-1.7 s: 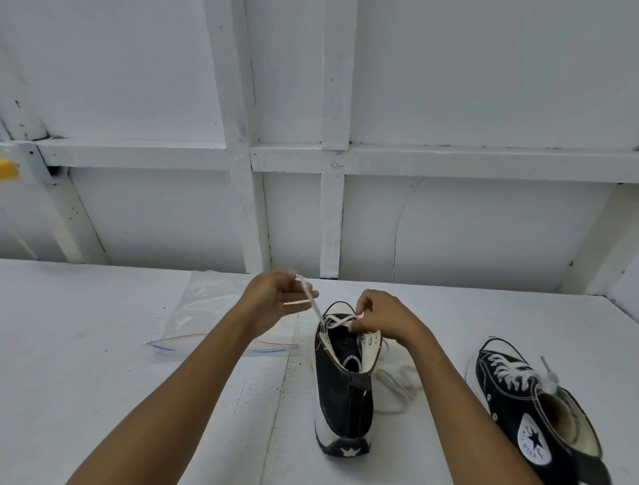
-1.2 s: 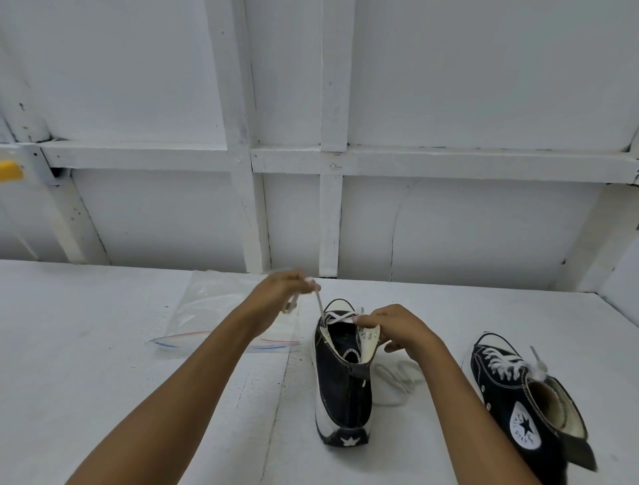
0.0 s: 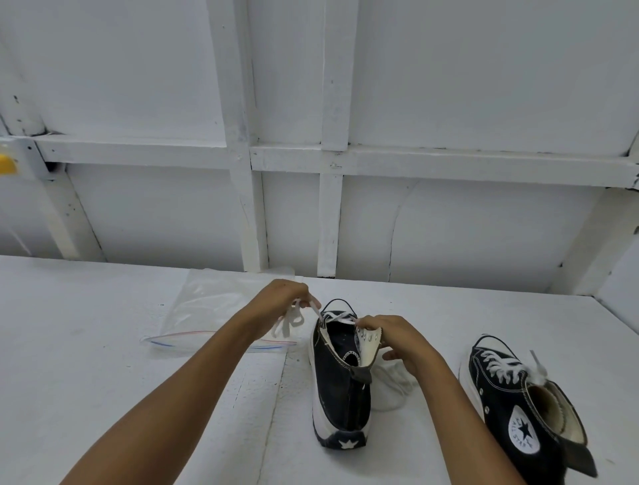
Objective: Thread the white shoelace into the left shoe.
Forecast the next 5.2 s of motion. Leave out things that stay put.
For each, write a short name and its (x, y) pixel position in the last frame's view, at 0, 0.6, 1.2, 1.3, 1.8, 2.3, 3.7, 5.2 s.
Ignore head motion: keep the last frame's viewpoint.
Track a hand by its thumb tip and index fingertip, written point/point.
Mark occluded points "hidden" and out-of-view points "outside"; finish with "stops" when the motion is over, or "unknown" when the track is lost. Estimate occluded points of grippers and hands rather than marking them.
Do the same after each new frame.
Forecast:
white shoelace: (312, 313) (322, 322) (312, 329) (314, 326) (313, 332) (302, 320) (287, 320) (352, 325)
left hand: (306, 295)/(307, 308) (320, 322)/(318, 324) (311, 326)/(310, 337) (299, 321)/(301, 333) (296, 338)/(295, 344) (300, 269)/(298, 279) (283, 306)/(282, 321) (349, 321)/(346, 325)
right hand: (355, 321)/(360, 332) (337, 315)/(336, 316) (338, 315)/(339, 312) (345, 309)/(347, 306) (351, 322)/(368, 328) (351, 322)/(367, 329) (355, 326)/(367, 328) (367, 331)/(371, 330)

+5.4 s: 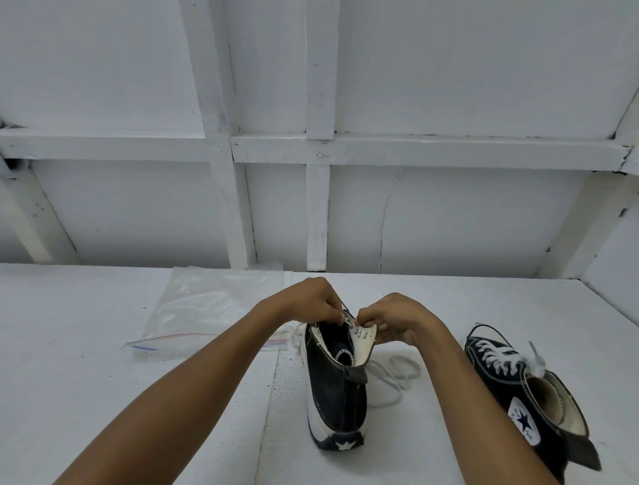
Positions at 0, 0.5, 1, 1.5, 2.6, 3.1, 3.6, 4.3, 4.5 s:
white shoelace: (346, 320) (356, 321) (329, 309) (323, 306) (332, 317) (386, 319) (340, 316) (334, 316) (334, 316)
left hand: (343, 315)/(340, 320) (345, 316)/(342, 316) (310, 280)/(308, 286) (295, 286)/(306, 283) (308, 322)/(299, 330) (310, 291)/(298, 289) (321, 311)/(322, 309) (319, 300)/(321, 302) (317, 298)/(320, 300)
right hand: (360, 325)/(364, 326) (371, 314)/(367, 313) (360, 321)/(366, 328) (351, 317)/(368, 329) (361, 331)/(357, 331) (398, 287)/(407, 291) (361, 323)/(365, 326) (357, 325)/(355, 326) (364, 330)/(358, 331)

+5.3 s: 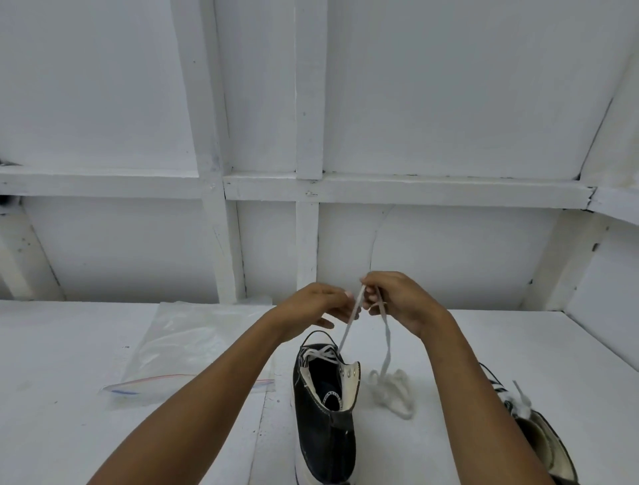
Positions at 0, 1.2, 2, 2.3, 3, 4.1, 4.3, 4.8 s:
white shoelace: (357, 305) (338, 293) (329, 347) (317, 355) (311, 353) (304, 354) (309, 352) (318, 349)
left hand: (351, 293)/(358, 311) (284, 325)/(278, 326) (305, 357)/(298, 366) (299, 361)/(298, 369) (297, 362)/(297, 369) (291, 362)/(295, 372) (262, 323)/(266, 330) (277, 338)/(279, 349)
right hand: (359, 279)/(370, 294) (405, 219)/(415, 236) (338, 334)/(331, 330) (325, 353)/(320, 354) (326, 358)/(330, 356) (315, 360)/(317, 359) (316, 338)/(316, 336) (354, 322)/(338, 311)

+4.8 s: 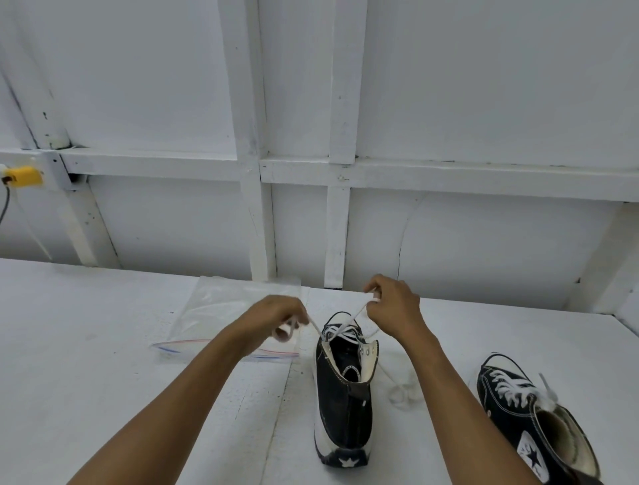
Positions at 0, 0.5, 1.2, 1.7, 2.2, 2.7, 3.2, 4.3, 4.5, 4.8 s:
white shoelace: (341, 328) (342, 330) (319, 346) (341, 335) (317, 350) (290, 367) (306, 338) (357, 345) stops
left hand: (303, 314)/(304, 324) (308, 331)/(313, 342) (311, 351)/(312, 363) (320, 339)/(317, 350) (288, 329)/(290, 333) (286, 377)/(279, 370) (303, 325)/(302, 326) (351, 344)/(355, 337) stops
right hand: (378, 306)/(362, 294) (360, 310)/(360, 305) (359, 341)/(367, 342) (368, 334)/(374, 342) (355, 333)/(375, 343) (354, 343)/(360, 350) (357, 344)/(363, 350) (363, 346)/(369, 350) (362, 345)/(368, 350) (360, 337)/(365, 350)

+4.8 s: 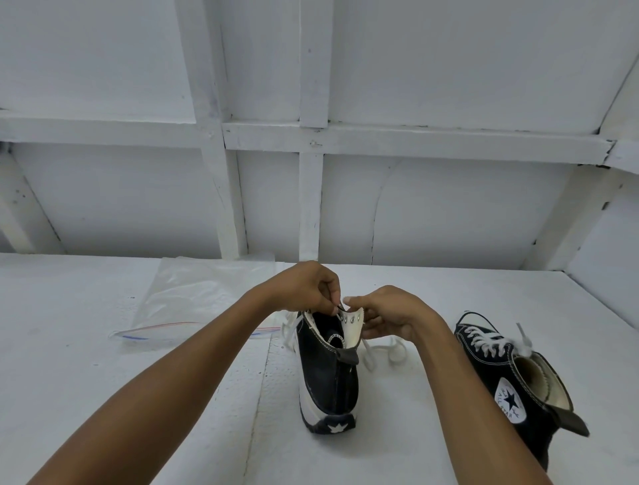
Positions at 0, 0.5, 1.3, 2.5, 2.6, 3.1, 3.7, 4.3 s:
white shoelace: (340, 310) (343, 313) (338, 305) (361, 303) (365, 317) (341, 310) (329, 309) (362, 260)
left hand: (333, 311)/(336, 305) (333, 311)/(334, 304) (321, 284)/(321, 274) (325, 283)/(326, 283) (330, 285)/(330, 289) (332, 299)/(331, 303) (335, 301)/(332, 302) (360, 244)/(367, 267)
right hand: (342, 305)/(348, 317) (351, 320)/(351, 320) (378, 290)/(376, 284) (376, 277)/(384, 289) (375, 280)/(388, 293) (350, 305)/(356, 325) (350, 313)/(346, 317) (365, 230)/(377, 251)

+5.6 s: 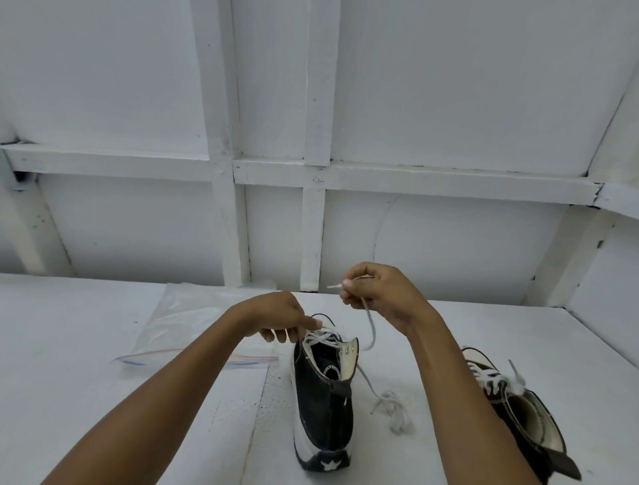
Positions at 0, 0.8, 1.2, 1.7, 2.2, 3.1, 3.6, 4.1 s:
white shoelace: (366, 310) (313, 338) (312, 338) (306, 337) (313, 335) (298, 343) (275, 351) (280, 294)
left hand: (323, 320)/(302, 335) (301, 351)/(301, 358) (301, 348)/(304, 357) (292, 351)/(299, 357) (279, 305)/(272, 313) (281, 334)/(282, 347) (270, 324)/(266, 340) (282, 271)/(270, 290)
right hand: (343, 286)/(344, 285) (323, 348)/(339, 334) (327, 348)/(339, 333) (307, 348)/(322, 344) (324, 284)/(333, 309) (336, 313)/(345, 326) (344, 330)/(352, 347) (284, 295)/(282, 295)

